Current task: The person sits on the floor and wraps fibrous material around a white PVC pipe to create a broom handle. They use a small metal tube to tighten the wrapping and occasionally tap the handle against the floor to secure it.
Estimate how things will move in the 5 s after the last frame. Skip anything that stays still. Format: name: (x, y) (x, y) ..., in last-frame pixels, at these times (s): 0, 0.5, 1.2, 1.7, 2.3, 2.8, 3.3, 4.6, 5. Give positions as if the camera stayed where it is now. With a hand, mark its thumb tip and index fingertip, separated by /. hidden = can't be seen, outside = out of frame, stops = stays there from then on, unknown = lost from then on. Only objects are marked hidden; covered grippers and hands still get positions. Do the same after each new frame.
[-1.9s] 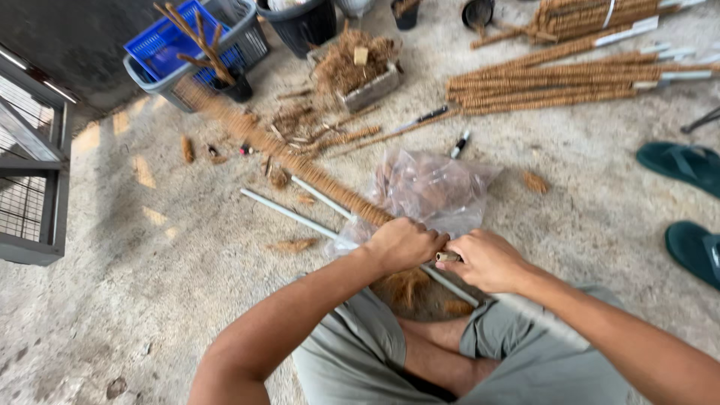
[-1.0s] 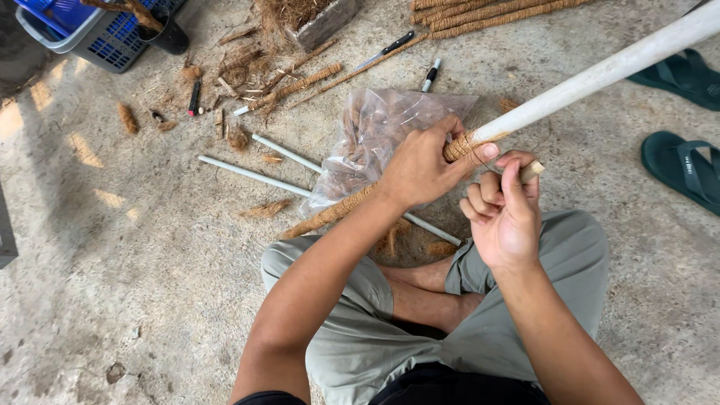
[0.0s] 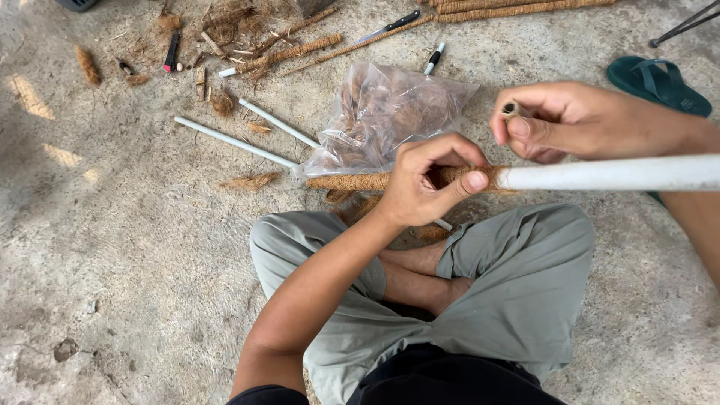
white PVC pipe wrapped in coir: (450, 179) (460, 159) (481, 157) (488, 161) (505, 149) (484, 164) (461, 175) (387, 201) (394, 200)
small tube with black thread: (516, 111) (531, 127) (528, 109) (540, 117) (489, 140) (504, 212) (525, 239) (369, 222) (373, 221)
left hand: (485, 178)/(475, 167) (476, 137)/(492, 142) (523, 130)/(518, 122) (550, 130)/(526, 120) (517, 139)/(484, 140) (524, 218)/(497, 217) (536, 247)/(511, 244) (377, 223)/(385, 217) (383, 221)/(388, 221)
right hand: (507, 139)/(504, 148) (531, 131)/(505, 132) (538, 68)/(516, 98) outside/(673, 148) outside/(671, 140) (693, 148)/(663, 170) (631, 184)/(619, 205) (474, 310)/(455, 292) (414, 258)/(426, 241)

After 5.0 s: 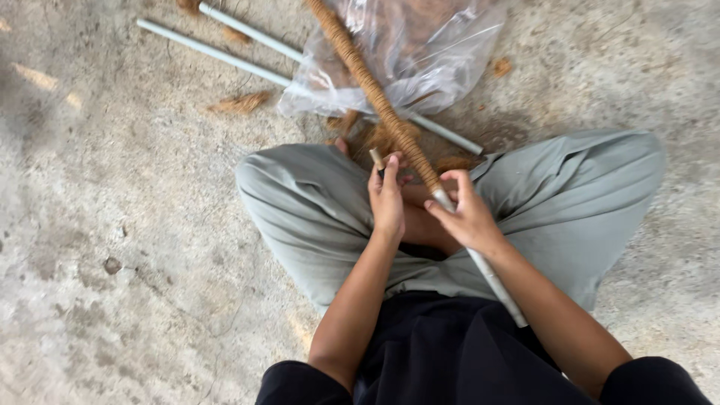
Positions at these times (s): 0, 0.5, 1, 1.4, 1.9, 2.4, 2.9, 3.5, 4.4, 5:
white PVC pipe wrapped in coir: (399, 137) (447, 89) (438, 92) (438, 92) (439, 101) (437, 103) (435, 110) stops
small tube with black thread: (378, 162) (395, 150) (408, 161) (456, 153) (467, 136) (463, 133) (466, 132) (477, 141) (487, 135) (485, 135)
clear plastic bag of coir: (399, 45) (399, 45) (399, 45) (399, 45) (399, 45) (399, 45) (399, 45) (364, 77) (359, 73) (370, 82)
left hand: (389, 162)/(396, 159) (409, 141)/(412, 157) (413, 178)/(411, 149) (433, 204)/(413, 168) (430, 191)/(429, 181) (349, 155)/(349, 151) (349, 143)/(336, 138) (366, 145)/(353, 132) (379, 149)/(378, 142) (384, 141)/(383, 123)
right hand: (427, 204)/(442, 180) (445, 160)/(465, 142) (423, 182)/(435, 151) (455, 144)/(441, 151) (442, 141)/(451, 143) (438, 133)/(450, 145) (452, 130)/(453, 147) (460, 137)/(462, 149) (470, 136)/(470, 144) (471, 133)/(472, 140)

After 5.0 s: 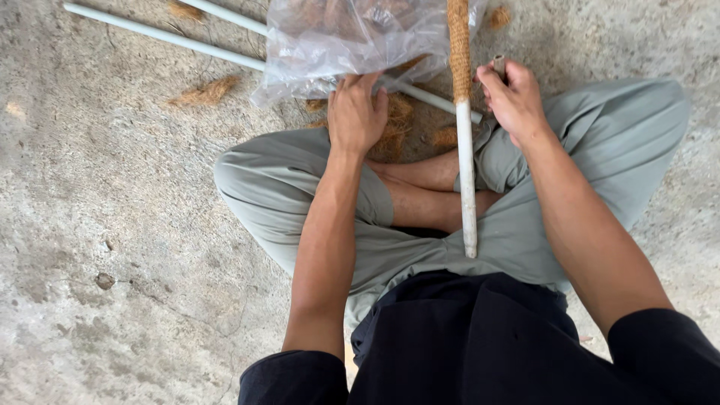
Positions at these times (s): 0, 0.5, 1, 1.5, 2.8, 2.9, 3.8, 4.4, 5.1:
white PVC pipe wrapped in coir: (459, 47) (459, 47) (443, 66) (425, 8) outside outside outside outside outside
small tube with black thread: (499, 70) (512, 76) (445, 96) (441, 84) (475, 57) stops
clear plastic bag of coir: (366, 28) (365, 68) (311, 77) outside outside outside outside outside outside
left hand: (382, 90)/(379, 68) (382, 68)/(378, 45) (400, 66)/(400, 57) (385, 49)/(390, 48) (343, 21)/outside (337, 7)/outside (324, 13)/(313, 16) outside/(350, 4) (339, 14)/(338, 7)
right hand: (482, 69)/(483, 77) (494, 75)/(493, 83) (451, 102)/(447, 99) (439, 91)/(436, 83) (455, 59)/(452, 59) (453, 60)/(450, 62) (452, 65)/(448, 67) stops

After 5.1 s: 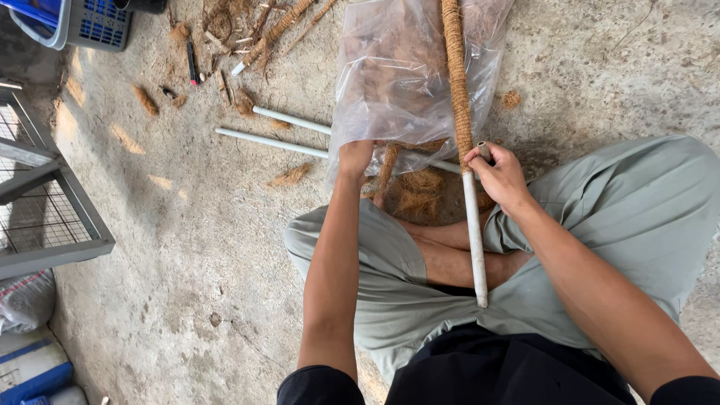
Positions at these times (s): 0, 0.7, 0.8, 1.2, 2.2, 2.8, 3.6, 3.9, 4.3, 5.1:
white PVC pipe wrapped in coir: (461, 116) (452, 127) (447, 126) (448, 131) (442, 107) (442, 112) (442, 112) (442, 112) (447, 106) (454, 94)
small tube with black thread: (485, 153) (466, 173) (460, 174) (480, 161) (474, 165) (473, 166) (476, 163) (477, 165) (467, 170) (475, 163)
small tuft of coir fiber: hidden (411, 159) (428, 162) (466, 161) (456, 171) (452, 169) (438, 170) (427, 168) (445, 165) (452, 168)
left hand: (374, 129)/(374, 123) (411, 177)/(403, 170) (424, 182)/(418, 171) (443, 193)/(443, 176) (443, 177)/(445, 168) (436, 179)/(437, 167) (428, 172)/(424, 166) (421, 168)/(416, 164) (434, 173)/(434, 167) (440, 195)/(438, 188)
right hand: (470, 161)/(466, 163) (448, 177)/(452, 174) (442, 179)/(448, 174) (455, 170)/(457, 168) (457, 179)/(453, 176) (454, 176)/(453, 173) (450, 170)/(464, 162) (450, 170)/(477, 145) (442, 181)/(452, 155) (458, 168)/(464, 166)

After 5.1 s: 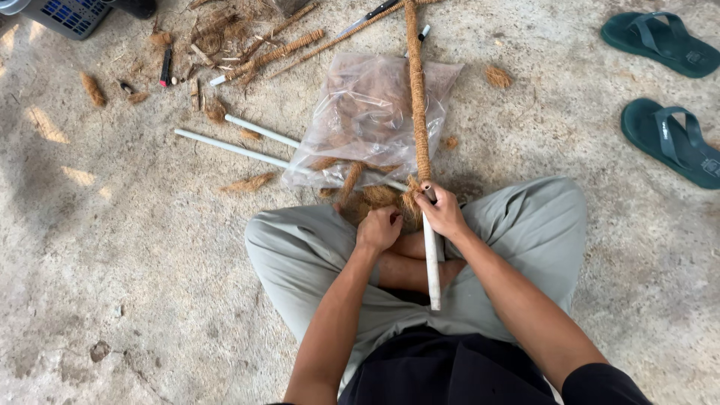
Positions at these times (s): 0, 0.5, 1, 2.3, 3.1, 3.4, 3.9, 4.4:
white PVC pipe wrapped in coir: (421, 141) (450, 170) (480, 156) (413, 139) (431, 141) stops
small tube with black thread: (430, 194) (453, 206) (484, 185) (414, 199) (397, 194) stops
small tuft of coir fiber: (412, 196) (427, 206) (451, 190) (396, 191) hidden hidden hidden hidden
left hand: (399, 217)/(397, 213) (402, 232)/(384, 238) (399, 216)/(369, 214) (361, 184)/(363, 187) (356, 169)/(354, 163) (347, 148)/(347, 144) (358, 112)/(353, 102) (349, 125)/(353, 108)
right hand: (417, 196)/(421, 196) (432, 205)/(440, 213) (451, 191)/(458, 198) (401, 197)/(410, 189) (385, 194)/(389, 185) stops

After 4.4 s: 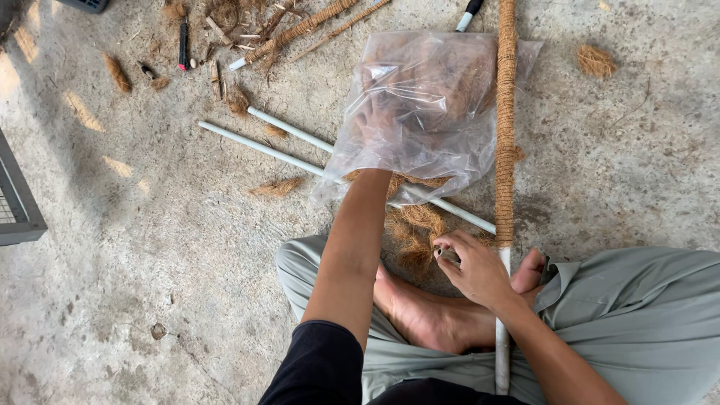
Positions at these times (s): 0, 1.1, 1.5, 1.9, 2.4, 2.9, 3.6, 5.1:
small tube with black thread: (447, 255) (445, 252) (444, 242) (445, 242) (469, 230) (476, 232) (473, 232) (540, 200)
clear plastic bag of coir: (425, 115) (424, 117) (425, 142) stops
thick clump of coir fiber: hidden (409, 200) (431, 213) (428, 213) (433, 216) (447, 223) (452, 223) (460, 235)
left hand: (395, 124)/(399, 101) (402, 191)/(403, 187) (419, 224)/(421, 207) (412, 222)/(413, 210) (403, 219)/(403, 207) (446, 234)/(441, 207) (442, 234)/(439, 222) (464, 239)/(469, 236)
right hand: (438, 259)/(437, 242) (433, 254)/(434, 242) (426, 241)/(445, 221) (429, 240)/(446, 220) (452, 227)/(449, 223) (458, 227)/(457, 236) (445, 239)/(460, 227) (514, 201)/(533, 213)

